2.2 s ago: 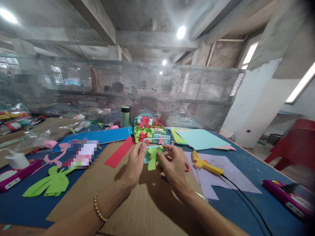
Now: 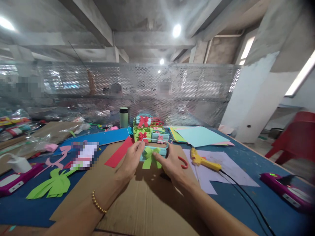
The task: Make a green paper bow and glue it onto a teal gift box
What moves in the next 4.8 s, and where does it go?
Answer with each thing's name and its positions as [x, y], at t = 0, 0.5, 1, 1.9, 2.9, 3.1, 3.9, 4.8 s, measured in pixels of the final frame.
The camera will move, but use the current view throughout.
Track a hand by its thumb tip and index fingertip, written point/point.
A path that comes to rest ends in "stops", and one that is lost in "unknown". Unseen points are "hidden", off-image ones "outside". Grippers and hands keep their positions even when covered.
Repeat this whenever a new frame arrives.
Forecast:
teal gift box: [154, 153] [153, 154] [150, 153] [148, 151] [150, 150] [150, 151] [145, 146] [147, 148]
green paper bow: [151, 155] [152, 155] [151, 155] [146, 152] [147, 152] [147, 153] [142, 148] [143, 148]
left hand: [145, 142]/[148, 146] [144, 141]/[147, 145] [145, 141]/[148, 145] [141, 139]/[143, 144] [142, 139]/[142, 144] [141, 140]/[142, 144] [137, 137]/[142, 136] [136, 135]/[141, 134]
right hand: [155, 153]/[160, 142] [163, 145]/[166, 139] [160, 150]/[151, 146] [171, 141]/[168, 137] [157, 154]/[157, 158] [156, 157]/[154, 157] [160, 153]/[157, 142] [160, 150]/[156, 142]

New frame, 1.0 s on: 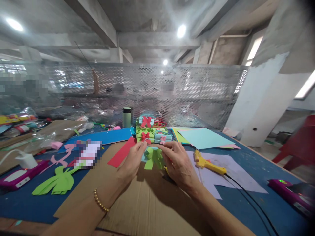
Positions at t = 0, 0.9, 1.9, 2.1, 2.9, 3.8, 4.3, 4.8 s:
teal gift box: [153, 154] [151, 152] [153, 152] [153, 152] [148, 147] stops
green paper bow: [154, 157] [149, 153] [150, 153] [149, 154] [145, 149] stops
left hand: [148, 142]/[151, 146] [144, 140]/[146, 145] [145, 140]/[145, 145] [144, 140]/[145, 145] [141, 138]/[145, 137] [139, 135]/[144, 135] [133, 132]/[145, 134] [137, 134]/[143, 136]
right hand: [164, 152]/[154, 147] [175, 143]/[172, 138] [160, 156]/[160, 160] [159, 159]/[157, 158] [163, 154]/[160, 144] [164, 152]/[160, 144] [162, 153]/[158, 144] [161, 153]/[157, 145]

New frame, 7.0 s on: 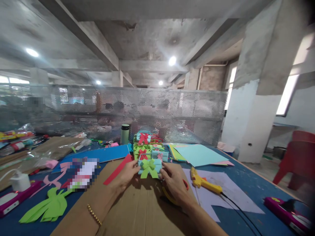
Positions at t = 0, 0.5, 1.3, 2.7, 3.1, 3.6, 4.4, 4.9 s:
teal gift box: [151, 166] [141, 142] hidden [144, 140] stops
green paper bow: [149, 167] [140, 144] hidden [143, 142] stops
left hand: [145, 167]/[146, 165] [136, 145]/[135, 145] unknown

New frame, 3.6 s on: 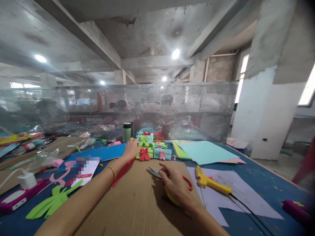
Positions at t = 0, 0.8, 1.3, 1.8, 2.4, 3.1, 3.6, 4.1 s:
left hand: [138, 146]/[139, 140] [136, 155]/[138, 150] [135, 154]/[139, 150] outside [60, 196]/[56, 185] [152, 173]/[151, 181] [149, 176]/[146, 179] [150, 180]/[146, 188]
right hand: [162, 171]/[159, 164] [161, 171]/[158, 165] [161, 169]/[160, 163] [159, 169]/[164, 178] [161, 170]/[161, 168] [177, 160]/[180, 164] [188, 153]/[190, 152] unknown

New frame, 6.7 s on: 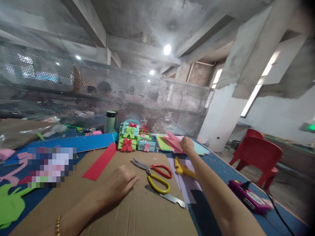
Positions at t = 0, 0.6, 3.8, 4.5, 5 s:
pink paper sheet: [175, 142] [174, 136] hidden [114, 211] [111, 202]
red-handled scissors: [156, 168] [156, 168] [205, 170] [154, 156] [158, 158]
yellow-handled scissors: [157, 181] [157, 181] [208, 184] [157, 164] [161, 165]
right hand: [179, 142]/[181, 140] [173, 125]/[175, 124] [202, 175]/[199, 166] [157, 162]/[153, 160] [140, 233]/outside

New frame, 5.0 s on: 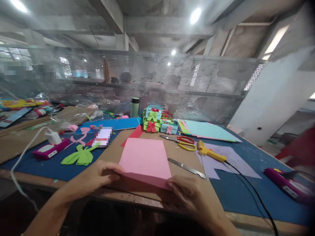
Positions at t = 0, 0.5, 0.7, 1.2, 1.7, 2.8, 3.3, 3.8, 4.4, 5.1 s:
pink paper sheet: [145, 163] [150, 173] [152, 173] [151, 168] [160, 170] [157, 166] [160, 170] [158, 168] [154, 138] [141, 157]
flat metal knife: [187, 168] [175, 158] [171, 148] [179, 148] stops
left hand: [122, 178]/[130, 175] [131, 162]/[134, 168] [135, 163]/[136, 170] [145, 164]/[146, 168] [156, 157]/[153, 162] [152, 154]/[154, 152] [155, 156]/[157, 155] [154, 154]/[158, 153] [133, 128]/[133, 120] [146, 174]/[150, 179]
right hand: [169, 185]/[169, 194] [178, 175]/[177, 167] [174, 157]/[173, 155] [175, 192]/[166, 178] [167, 205]/[165, 185] [181, 195]/[179, 179] [197, 198]/[191, 193] [183, 202]/[182, 185] [177, 147]/[181, 131] [195, 180]/[188, 170]

